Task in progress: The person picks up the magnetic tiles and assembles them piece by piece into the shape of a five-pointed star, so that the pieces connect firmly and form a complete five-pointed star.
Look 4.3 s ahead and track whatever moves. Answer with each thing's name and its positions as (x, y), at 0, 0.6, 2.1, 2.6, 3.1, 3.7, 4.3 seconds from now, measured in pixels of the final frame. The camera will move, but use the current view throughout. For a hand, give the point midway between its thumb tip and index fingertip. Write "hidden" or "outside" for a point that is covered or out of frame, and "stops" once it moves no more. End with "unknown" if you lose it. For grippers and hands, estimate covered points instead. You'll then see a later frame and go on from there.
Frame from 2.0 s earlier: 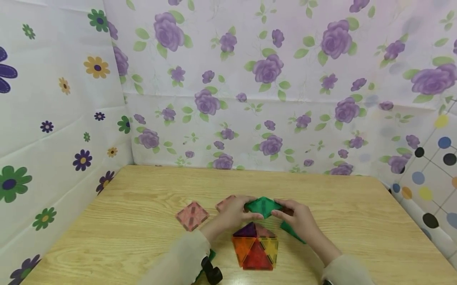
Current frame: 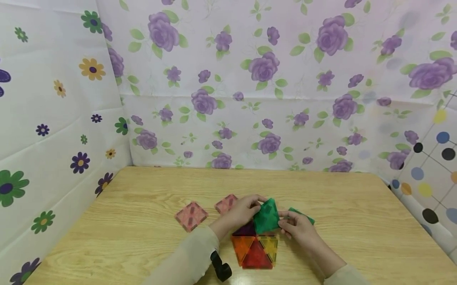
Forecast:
green two-triangle magnetic tile piece: (267, 217) (268, 224) (268, 237) stops
green two-triangle magnetic tile piece: (303, 216) (303, 216) (303, 216) (303, 216) (298, 227) (300, 228) (299, 231)
left hand: (261, 203) (265, 208) (282, 205) (287, 217) (286, 221) (283, 225) (284, 227)
right hand: (273, 215) (271, 218) (286, 206) (296, 210) (302, 217) (301, 225) (296, 223)

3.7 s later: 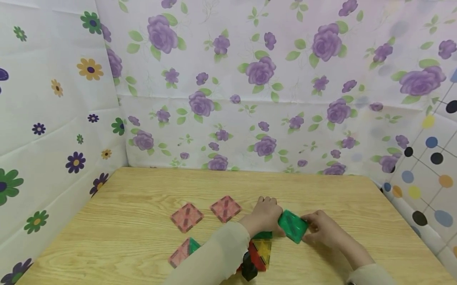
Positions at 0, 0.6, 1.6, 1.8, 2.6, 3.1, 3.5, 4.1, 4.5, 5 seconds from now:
green two-triangle magnetic tile piece: (293, 226) (291, 227) (292, 216) (290, 215) (290, 214) (289, 221) (289, 230) (284, 252) (285, 258) (286, 260)
left hand: (278, 226) (279, 228) (283, 212) (283, 211) (274, 203) (270, 223) (271, 236) (273, 262) (279, 267) (274, 264)
right hand: (296, 226) (291, 224) (294, 213) (294, 211) (297, 205) (296, 205) (286, 215) (278, 232) (276, 233) (276, 238)

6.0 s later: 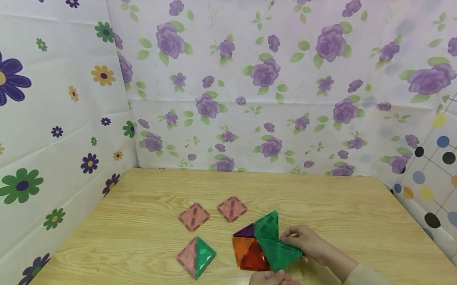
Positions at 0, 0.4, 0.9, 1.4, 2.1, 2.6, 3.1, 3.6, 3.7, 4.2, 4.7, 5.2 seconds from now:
pink and green magnetic tile piece: (196, 257) (196, 257) (196, 257) (196, 257) (196, 257) (196, 257) (193, 256) (194, 255) (194, 254) (195, 254) (200, 242) (206, 238)
left hand: (288, 272) (286, 270) (280, 269) (249, 255) (214, 242) (198, 248) (192, 254) (194, 257) (194, 257) (196, 255) (202, 241) (212, 237)
right hand: (276, 236) (278, 237) (282, 234) (281, 218) (249, 233) (224, 243) (211, 249) (208, 254) (208, 255) (208, 252) (212, 240) (226, 230)

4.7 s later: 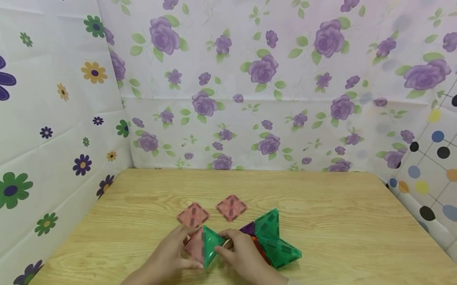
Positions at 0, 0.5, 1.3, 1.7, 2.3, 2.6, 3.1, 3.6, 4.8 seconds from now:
pink and green magnetic tile piece: (204, 246) (215, 242) (236, 250) (247, 253) (254, 260) (254, 262) (256, 262) stops
left hand: (202, 242) (213, 238) (218, 240) (229, 246) (238, 254) (238, 257) (242, 261) (242, 263) (235, 239)
right hand: (213, 240) (227, 230) (249, 240) (260, 247) (264, 255) (264, 256) (262, 261) (261, 264) (259, 254)

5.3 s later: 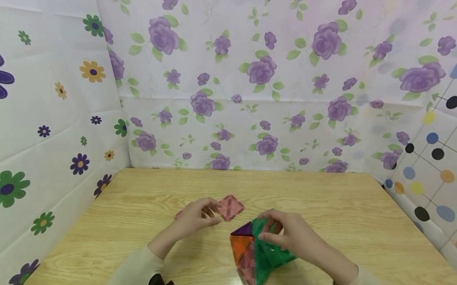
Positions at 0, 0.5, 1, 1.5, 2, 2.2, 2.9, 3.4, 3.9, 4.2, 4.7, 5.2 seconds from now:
pink two-triangle magnetic tile piece: (230, 207) (230, 207) (230, 207) (229, 207) (227, 207) (227, 205) (231, 200) (234, 203) (236, 213) (238, 217) (238, 219) (239, 221)
left hand: (220, 212) (220, 198) (222, 203) (223, 208) (223, 208) (224, 206) (222, 195) (221, 199) (224, 211) (225, 215) (226, 217) (228, 218)
right hand: (253, 226) (245, 197) (239, 196) (237, 202) (237, 204) (237, 202) (238, 192) (239, 192) (240, 201) (240, 205) (238, 209) (239, 212)

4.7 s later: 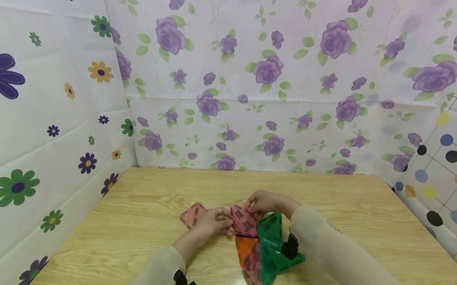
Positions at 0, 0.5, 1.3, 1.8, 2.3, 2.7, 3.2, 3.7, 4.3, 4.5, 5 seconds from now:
pink two-triangle magnetic tile piece: (193, 215) (193, 215) (193, 215) (193, 215) (193, 215) (193, 215) (193, 218) (191, 216) (189, 215) (189, 213) (192, 204)
left hand: (231, 218) (233, 219) (230, 213) (229, 210) (215, 209) (200, 210) (192, 214) (191, 218) (192, 219) (192, 217) (195, 207)
right hand: (244, 210) (244, 213) (244, 206) (241, 197) (234, 192) (222, 195) (209, 204) (207, 213) (206, 217) (208, 214) (211, 200)

